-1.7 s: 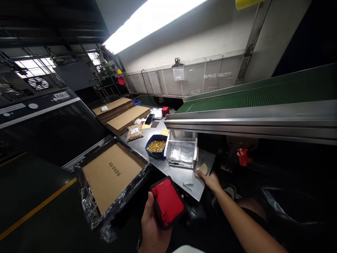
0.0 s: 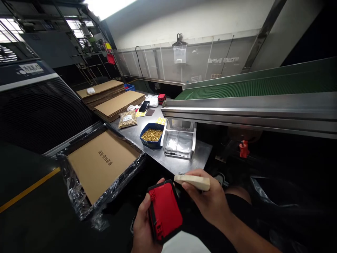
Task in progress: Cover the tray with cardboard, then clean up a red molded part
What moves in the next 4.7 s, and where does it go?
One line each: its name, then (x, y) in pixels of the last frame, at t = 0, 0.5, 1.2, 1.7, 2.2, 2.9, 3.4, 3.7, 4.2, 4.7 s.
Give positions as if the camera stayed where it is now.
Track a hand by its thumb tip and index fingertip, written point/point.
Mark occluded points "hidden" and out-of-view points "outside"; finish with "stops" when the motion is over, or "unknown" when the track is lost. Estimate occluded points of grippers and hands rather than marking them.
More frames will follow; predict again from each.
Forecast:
red and black molded part: (165, 210) (165, 211) (162, 205) (167, 219) (173, 226) (169, 219) (165, 218) (163, 216) (163, 218) (165, 233)
beige curved scraper: (193, 182) (196, 163) (191, 162) stops
metal nail clippers: (182, 174) (182, 174) (182, 174) (182, 174) (182, 174) (182, 174) (182, 174) (183, 175) (182, 178) (160, 214)
left hand: (150, 193)/(159, 182) (149, 194)/(161, 181) (174, 221)/(151, 178) (189, 249)/(149, 186) (171, 234)/(157, 198) (145, 213)/(157, 190) (144, 194)/(161, 183) (143, 190)/(158, 183) (138, 191)/(155, 184) (145, 192)/(164, 190)
right hand: (185, 184)/(185, 182) (189, 166)/(190, 161) (181, 175)/(177, 174) (185, 232)/(177, 196) (190, 233)/(180, 202) (175, 245)/(179, 188) (187, 187)/(172, 210) (185, 176)/(185, 174) (183, 184)/(182, 182) (165, 221)/(163, 220)

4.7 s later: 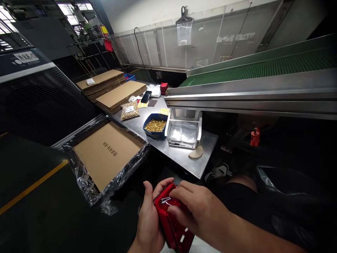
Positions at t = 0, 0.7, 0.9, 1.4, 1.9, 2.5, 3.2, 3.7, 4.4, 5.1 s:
red and black molded part: (173, 219) (182, 226) (179, 220) (175, 215) (180, 217) (182, 222) (186, 224) (183, 212) (194, 204) (203, 216)
metal nail clippers: (168, 201) (174, 202) (180, 194) (176, 204) (178, 192) (173, 201) (177, 200) (196, 215) (197, 174) (207, 185)
left hand: (151, 180)/(170, 179) (163, 180)/(178, 180) (152, 179)/(173, 177) (150, 179)/(171, 176) (154, 178)/(173, 176) (160, 178)/(179, 180) (166, 178)/(182, 182) (165, 177)/(182, 181) (211, 218)/(189, 184) (202, 234)/(189, 197)
right hand: (173, 209)/(170, 207) (180, 205)/(176, 209) (183, 201)/(180, 202) (175, 208)/(174, 212) (181, 199)/(179, 195) (182, 206)/(178, 206) (185, 202)/(180, 203) (199, 219)/(195, 207) (199, 173)/(198, 182) (208, 191)/(203, 191)

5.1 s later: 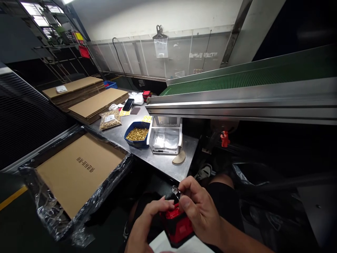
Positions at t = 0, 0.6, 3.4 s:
red and black molded part: (178, 225) (185, 237) (173, 213)
metal nail clippers: (177, 193) (177, 198) (184, 181)
left hand: (174, 245)/(166, 207) (171, 239)/(176, 239) (158, 210)/(163, 217)
right hand: (182, 198)/(179, 198) (182, 197)/(178, 200) (188, 181)/(182, 189)

